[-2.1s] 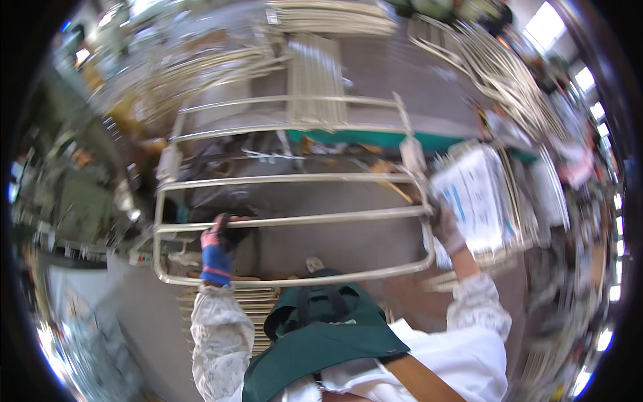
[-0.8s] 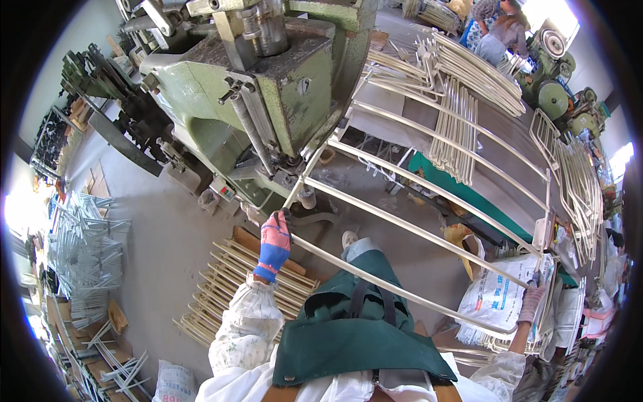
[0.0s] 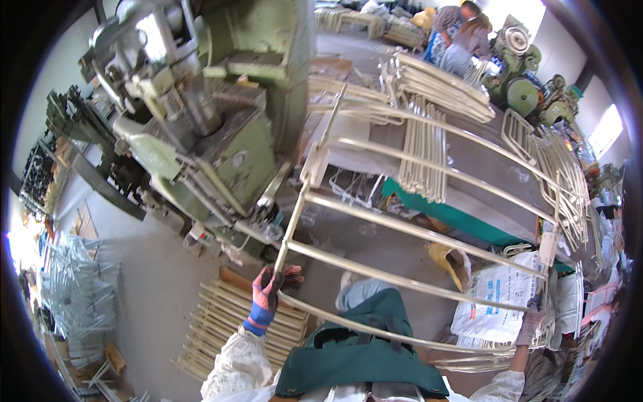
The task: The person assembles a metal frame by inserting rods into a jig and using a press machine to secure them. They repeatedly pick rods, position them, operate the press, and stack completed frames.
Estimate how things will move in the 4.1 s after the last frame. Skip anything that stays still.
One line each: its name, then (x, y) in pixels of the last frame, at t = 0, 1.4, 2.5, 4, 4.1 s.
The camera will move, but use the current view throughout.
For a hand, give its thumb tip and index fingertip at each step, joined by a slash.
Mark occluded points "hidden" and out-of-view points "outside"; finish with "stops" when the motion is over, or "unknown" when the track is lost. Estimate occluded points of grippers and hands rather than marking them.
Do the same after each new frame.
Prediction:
cream tubular metal rail frame: (427, 233) (296, 356) (323, 346) (350, 353) (347, 354)
left hand: (274, 269)/(284, 261) outside outside/(460, 390) (461, 381)/(462, 380) (458, 382)/(460, 382)
right hand: (537, 299)/(536, 296) (288, 214)/(284, 214) (272, 212)/(268, 209) (276, 247)/(282, 257) (273, 247)/(279, 256)

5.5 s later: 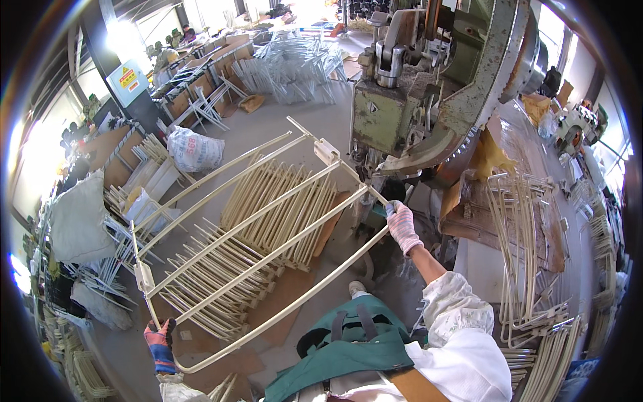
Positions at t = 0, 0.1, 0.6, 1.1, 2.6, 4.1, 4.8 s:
cream tubular metal rail frame: (241, 227) (235, 229) (239, 273) (268, 276) (272, 275) (268, 251) (265, 252)
left hand: (165, 323)/(158, 324) (161, 323)/(158, 325) (174, 364)/(166, 364) (190, 361)/(186, 362) (204, 368)/(195, 365) (156, 323)/(155, 320) (159, 311)/(164, 320)
right hand: (387, 206)/(386, 208) (385, 204)/(385, 205) (352, 204)/(357, 226) (366, 192)/(373, 191) (352, 193)/(347, 201) (384, 212)/(387, 219) (387, 207)/(385, 213)

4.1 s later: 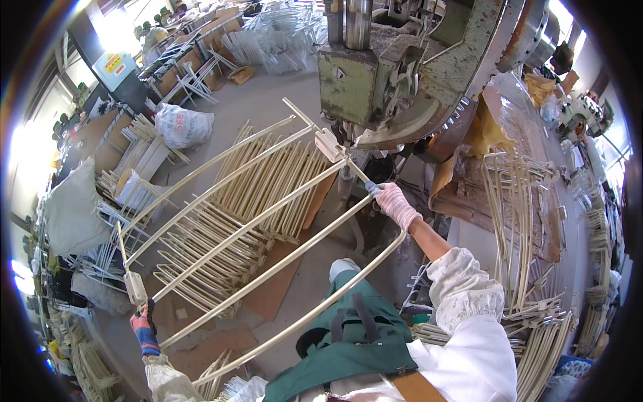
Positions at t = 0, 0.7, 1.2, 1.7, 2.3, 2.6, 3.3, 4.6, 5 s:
cream tubular metal rail frame: (246, 229) (242, 230) (251, 293) (272, 271) (275, 276) (279, 281) (281, 280) (283, 281) (290, 276)
left hand: (146, 306)/(145, 303) (147, 294)/(153, 302) (141, 339)/(153, 348) (156, 320)/(166, 333) (163, 335)/(175, 347) (166, 341)/(177, 355) (169, 345)/(180, 358) (164, 343)/(177, 358) (165, 350)/(180, 364)
right hand: (368, 187)/(372, 195) (371, 183)/(370, 188) (350, 192)/(349, 201) (374, 166)/(374, 190) (368, 165)/(372, 188) (369, 164)/(370, 186) (370, 166)/(372, 186) (352, 152)/(355, 161) (349, 151)/(351, 163)

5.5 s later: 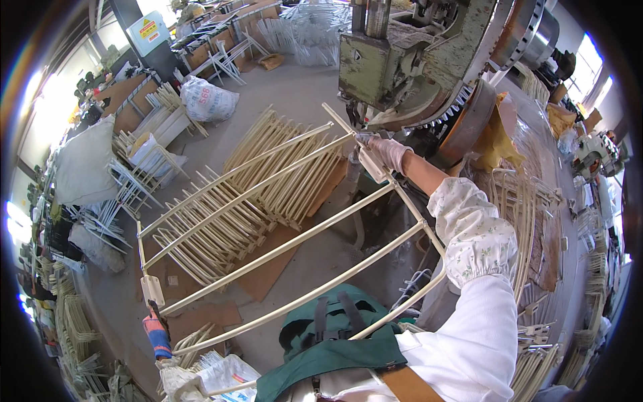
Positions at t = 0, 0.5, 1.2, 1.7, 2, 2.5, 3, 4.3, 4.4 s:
cream tubular metal rail frame: (278, 250) (278, 250) (280, 256) (288, 244) (285, 249) (285, 259) (289, 258) (269, 243) (267, 246)
left hand: (148, 302)/(159, 321) (147, 298)/(157, 318) (148, 305)/(160, 327) (148, 291)/(159, 310) (149, 305)/(160, 323) (160, 319)/(173, 336) (175, 318)/(175, 321) (150, 241)/(150, 250) (150, 243)/(149, 252)
right hand: (358, 139)/(360, 150) (374, 156)/(369, 145) (360, 147)/(359, 153) (385, 148)/(381, 144) (367, 149)/(367, 148) (348, 167)/(346, 169) (343, 145)/(337, 149) (386, 170)/(382, 188) (383, 172)/(381, 190)

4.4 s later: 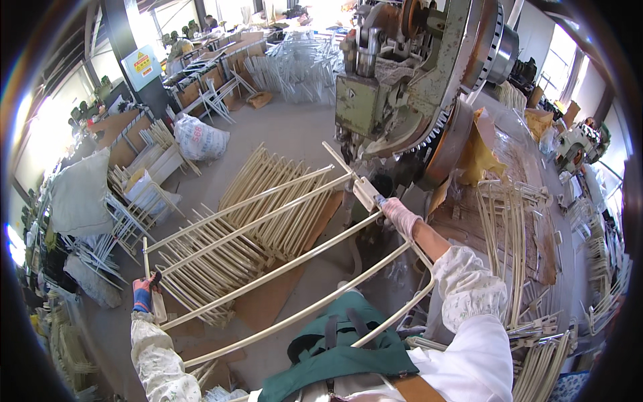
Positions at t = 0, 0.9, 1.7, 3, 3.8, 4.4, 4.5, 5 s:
cream tubular metal rail frame: (273, 271) (276, 295) (275, 308) (278, 300) (289, 293) (295, 293) (299, 293) (300, 295)
left hand: (155, 273)/(154, 282) (133, 273)/(140, 286) (152, 260)/(128, 244) (125, 262)/(129, 272) (136, 254)/(137, 265) (138, 266)/(138, 277) (140, 264)/(140, 275) (144, 270)/(144, 279)
right hand: (377, 195)/(376, 212) (360, 186)/(358, 196) (333, 182)/(334, 193) (347, 182)/(346, 190) (358, 180)/(358, 195) (360, 182)/(367, 193) (363, 182)/(369, 192) (363, 178)/(366, 189)

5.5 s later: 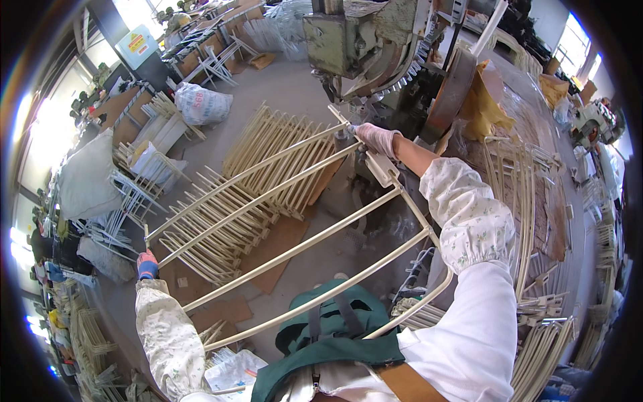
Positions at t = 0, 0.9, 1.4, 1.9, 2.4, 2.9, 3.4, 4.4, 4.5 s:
cream tubular metal rail frame: (294, 251) (297, 255) (287, 242) (259, 216) (261, 211) (258, 211) (204, 238) (168, 239) (159, 241)
left hand: (149, 242)/(149, 251) (164, 239)/(170, 250) (170, 187)/(167, 195) (155, 145)/(154, 153) (166, 130)/(167, 138) (156, 134)/(158, 140) (139, 194)/(145, 187) (156, 291)/(161, 293) (149, 299)/(154, 303)
right hand: (354, 127)/(357, 140) (340, 122)/(336, 124) (341, 121)/(336, 121) (359, 182)/(355, 187) (354, 185)/(350, 189) (346, 218)/(339, 226) (258, 213)/(262, 224) (133, 262)/(134, 270) (142, 270)/(143, 290)

